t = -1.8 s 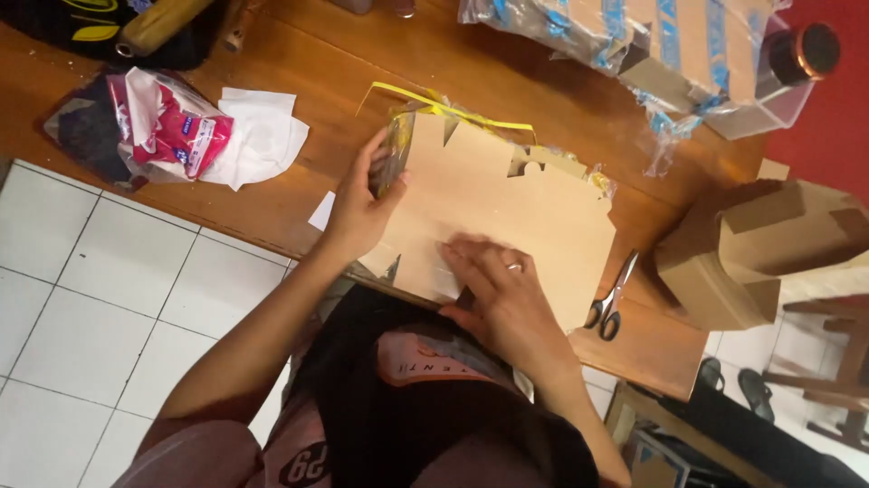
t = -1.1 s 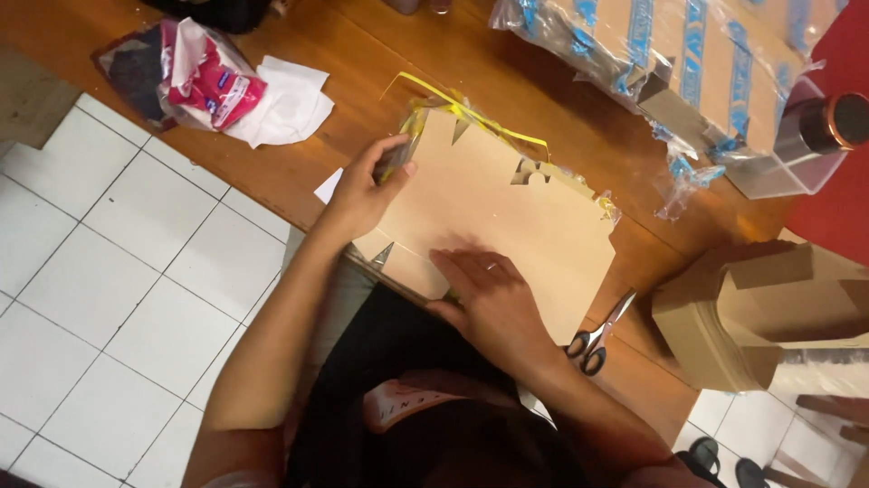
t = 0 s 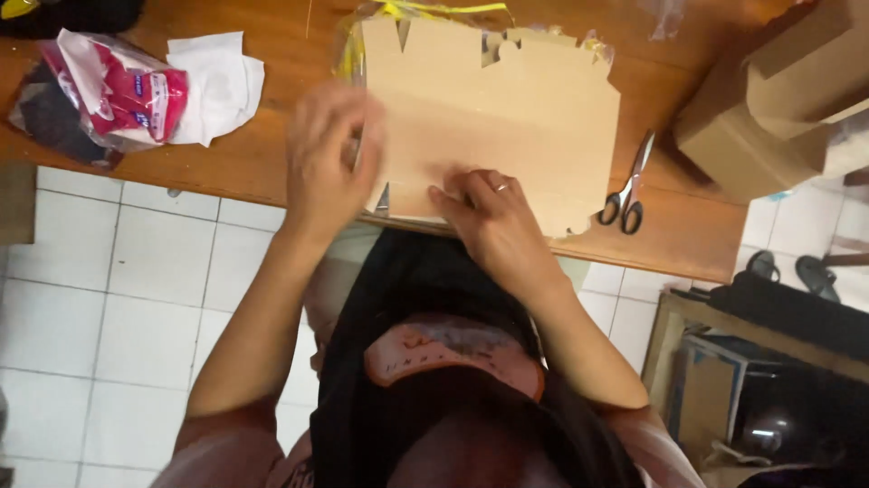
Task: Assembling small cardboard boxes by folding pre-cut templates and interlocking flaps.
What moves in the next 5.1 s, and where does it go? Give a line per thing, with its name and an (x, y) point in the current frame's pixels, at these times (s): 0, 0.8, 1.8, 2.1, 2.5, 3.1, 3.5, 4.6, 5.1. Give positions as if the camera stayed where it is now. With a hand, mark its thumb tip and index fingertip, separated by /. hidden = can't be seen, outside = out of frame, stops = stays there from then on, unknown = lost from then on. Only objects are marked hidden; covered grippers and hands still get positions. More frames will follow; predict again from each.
brown cardboard box template: (486, 130) (482, 129) (479, 118) (482, 113) (475, 117) (480, 114) (480, 108) (422, 179) (422, 179)
left hand: (371, 123)/(374, 115) (404, 182)/(397, 148) (460, 140)/(451, 75) (466, 128)/(435, 41) (463, 123)/(435, 38) (466, 129)/(443, 49) (460, 139)/(447, 75) (174, 342)/(141, 345) (200, 311)/(170, 314)
right hand: (442, 207)/(430, 191) (439, 183)/(450, 143) (464, 85)/(479, 12) (456, 81)/(475, 24) (455, 82)/(457, 22) (471, 87)/(464, 76) (456, 87)/(456, 88) (227, 333)/(128, 336) (256, 306)/(161, 300)

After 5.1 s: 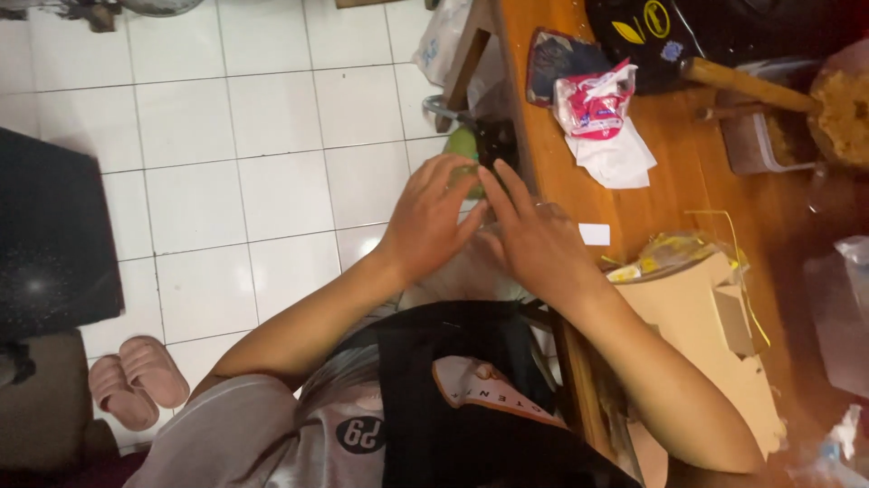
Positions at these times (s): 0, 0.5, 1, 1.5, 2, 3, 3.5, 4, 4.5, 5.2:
brown cardboard box template: (690, 355) (690, 355) (738, 359) (749, 363) (748, 364) (747, 355) (753, 358) (727, 363) (729, 356) (727, 367)
left hand: (484, 202)/(479, 182) (609, 293)/(620, 276) (615, 337)/(661, 298) (624, 308)/(630, 301) (635, 311)/(632, 277) (618, 292)/(625, 289) (654, 286)/(682, 273) (709, 275)/(738, 256) (721, 272)/(748, 255) (690, 273)/(713, 256)
right hand: (488, 238)/(485, 171) (599, 310)/(633, 258) (634, 345)/(664, 336) (660, 339)/(658, 353) (644, 337)/(678, 324) (631, 318)/(641, 320) (635, 316)/(642, 311) (706, 330)/(794, 327) (679, 328)/(730, 312) (696, 341)/(708, 323)

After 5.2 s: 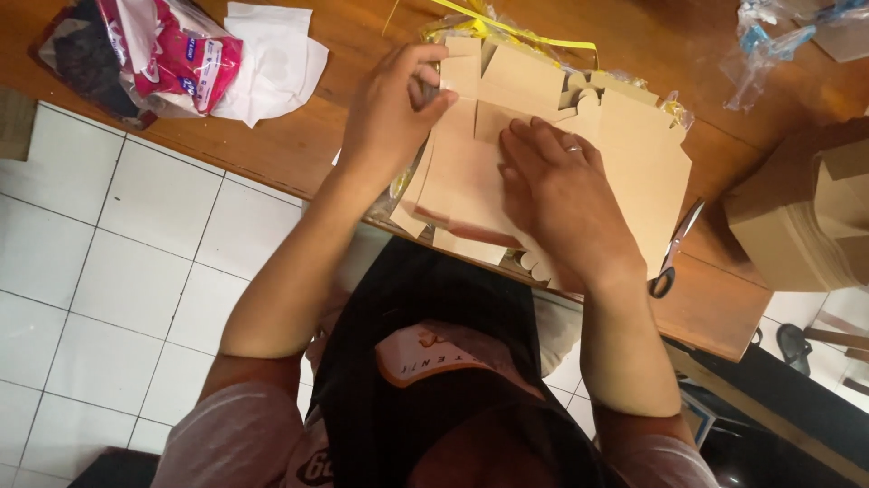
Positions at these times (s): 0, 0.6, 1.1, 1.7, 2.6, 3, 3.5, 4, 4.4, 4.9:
brown cardboard box template: (546, 176) (551, 178) (551, 176) (552, 182) (545, 190) (552, 182) (565, 164) (555, 164) (548, 162) (548, 161)
left hand: (450, 98)/(444, 61) (446, 121)/(463, 110) (470, 137)/(469, 107) (516, 109)/(503, 105) (503, 110)/(496, 100) (506, 98)/(503, 94) (528, 239)/(532, 209) (524, 233)/(517, 225) (531, 230)/(542, 223) (547, 268)/(548, 237)
right hand: (509, 170)/(503, 139) (502, 176)/(503, 132) (562, 149)/(548, 112) (594, 128)/(597, 112) (537, 175)/(572, 135) (527, 291)/(566, 210) (531, 249)/(539, 236) (532, 235)/(532, 227) (525, 230)/(585, 171) (544, 236)/(592, 162)

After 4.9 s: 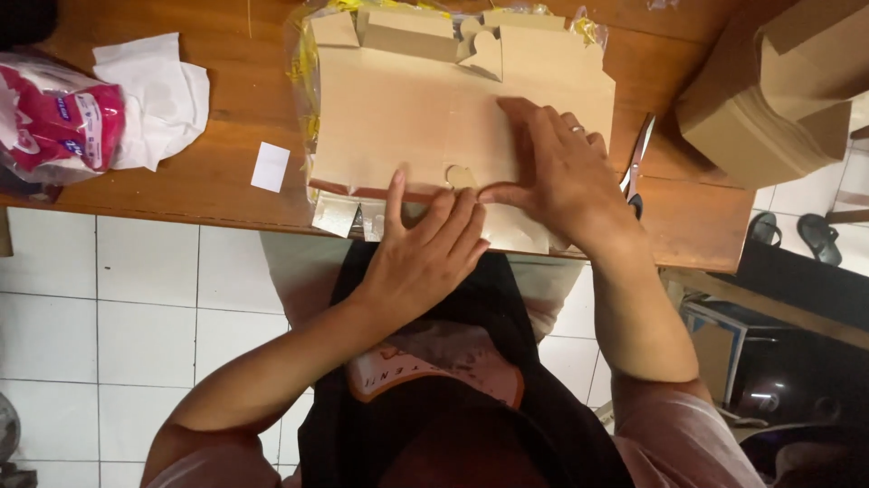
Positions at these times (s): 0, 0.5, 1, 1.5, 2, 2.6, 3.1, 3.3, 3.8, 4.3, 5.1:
left hand: (488, 237)/(480, 204) (529, 235)/(492, 201) (509, 251)/(491, 205) (491, 237)/(492, 191) (523, 255)/(498, 195) (523, 166)/(523, 132) (514, 176)/(517, 139) (509, 177)/(514, 135) (538, 174)/(519, 132) (538, 180)/(519, 145) (480, 239)/(480, 228)
right hand: (479, 203)/(508, 112) (527, 76)/(557, 18) (527, 82)/(560, 17) (549, 76)/(533, 73) (499, 134)/(516, 88) (553, 151)/(547, 101) (599, 88)/(599, 52) (588, 98)/(601, 65) (606, 110)/(595, 124) (567, 133)/(599, 107) (516, 255)/(514, 221)

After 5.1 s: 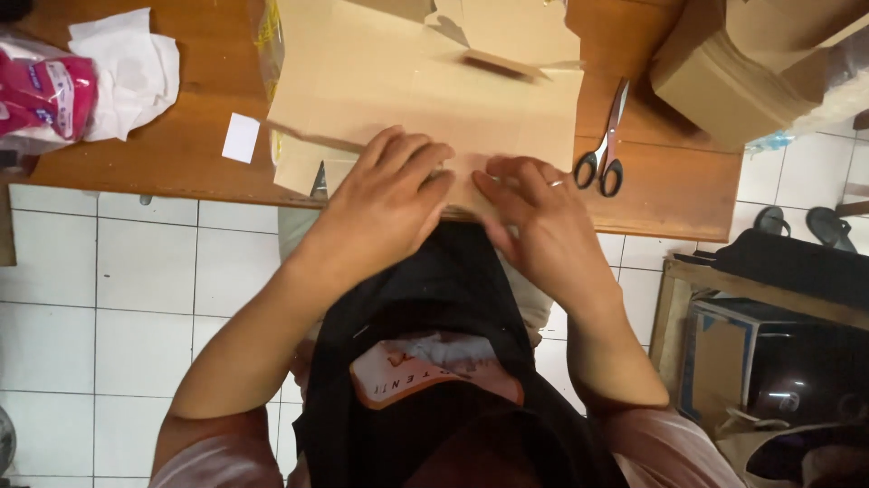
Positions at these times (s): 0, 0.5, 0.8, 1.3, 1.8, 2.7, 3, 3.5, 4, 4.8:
brown cardboard box template: (428, 84) (429, 88) (424, 95) (429, 109) (434, 110) (428, 99) (428, 102) (429, 98) (422, 102) (446, 92)
left hand: (443, 194)/(442, 181) (465, 163)/(462, 94) (482, 199)/(482, 157) (498, 216)/(483, 149) (489, 198)/(486, 154) (511, 202)/(518, 151) (516, 209)/(486, 161) (509, 202)/(476, 168) (500, 196)/(471, 170) (380, 144)/(389, 148)
right hand: (483, 213)/(477, 176) (488, 159)/(552, 86) (484, 160)/(586, 67) (506, 225)/(525, 180) (519, 176)/(528, 187) (538, 178)/(579, 124) (572, 96)/(613, 76) (568, 40)/(578, 72) (508, 91)/(513, 69) (538, 118)/(545, 99)

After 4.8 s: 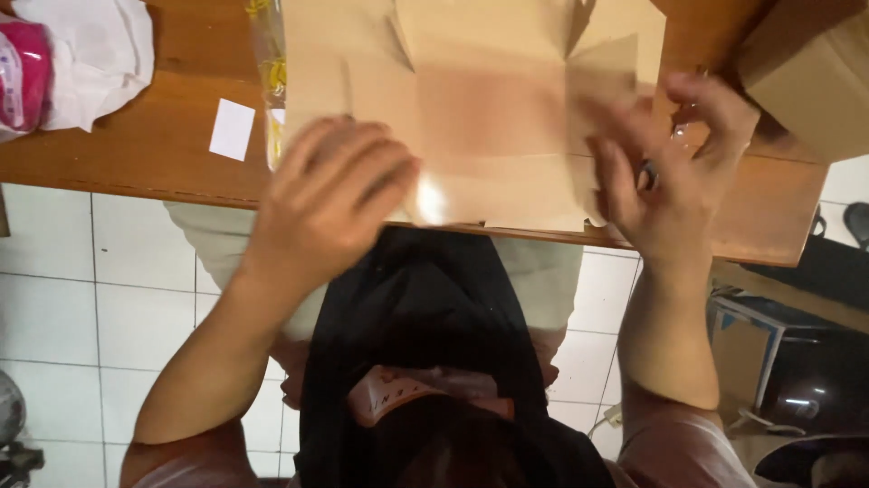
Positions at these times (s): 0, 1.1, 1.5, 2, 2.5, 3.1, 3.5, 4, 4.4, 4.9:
brown cardboard box template: (489, 95) (487, 90) (491, 72) (474, 73) (490, 74) (485, 102) (491, 111) (502, 116) (521, 73) (504, 63)
left hand: (401, 161)/(412, 166) (390, 168)/(416, 154) (432, 138)/(438, 83) (494, 211)/(493, 145) (389, 163)/(412, 134) (288, 165)/(408, 106) (369, 211)/(410, 144) (410, 175)/(411, 157) (439, 125)/(390, 59) (475, 154)/(510, 120)
right hand: (604, 130)/(616, 108) (546, 198)/(542, 152) (526, 120)/(586, 46) (494, 163)/(618, 16) (538, 183)/(563, 107) (598, 257)/(544, 208) (632, 208)/(588, 139) (657, 210)/(569, 169) (564, 157)/(595, 178) (492, 144)/(633, 17)

